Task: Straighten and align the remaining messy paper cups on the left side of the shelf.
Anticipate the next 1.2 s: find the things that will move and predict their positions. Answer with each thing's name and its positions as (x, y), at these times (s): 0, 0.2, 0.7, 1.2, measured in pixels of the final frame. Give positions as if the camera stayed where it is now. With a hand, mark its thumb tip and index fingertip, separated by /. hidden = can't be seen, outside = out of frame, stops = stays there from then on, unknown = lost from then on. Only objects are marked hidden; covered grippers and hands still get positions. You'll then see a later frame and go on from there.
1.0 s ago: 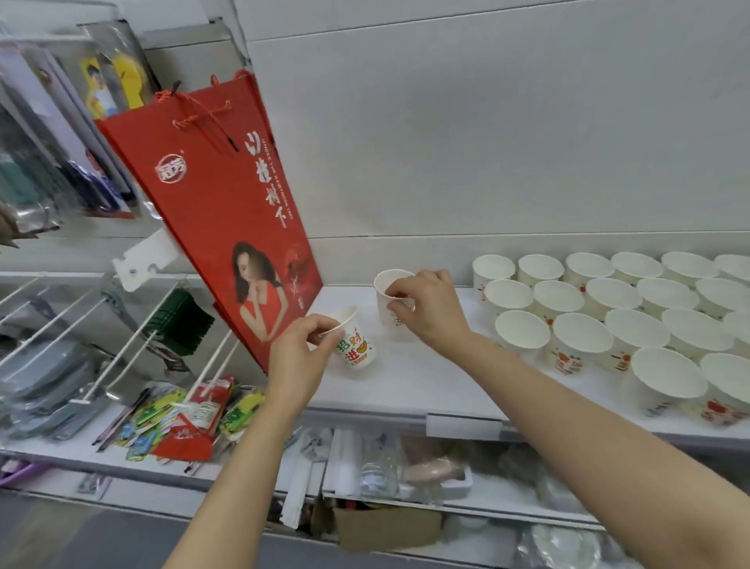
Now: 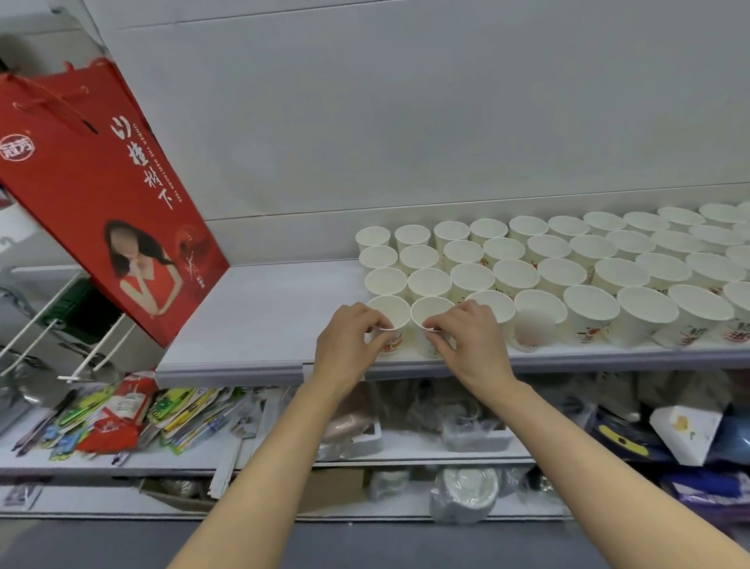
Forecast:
left hand: (394, 329)/(389, 327) (394, 334)/(387, 325) (394, 281)/(372, 267) (376, 219)/(371, 231)
right hand: (429, 332)/(429, 327) (426, 335)/(426, 328) (409, 322)/(426, 288) (408, 321)/(423, 294)

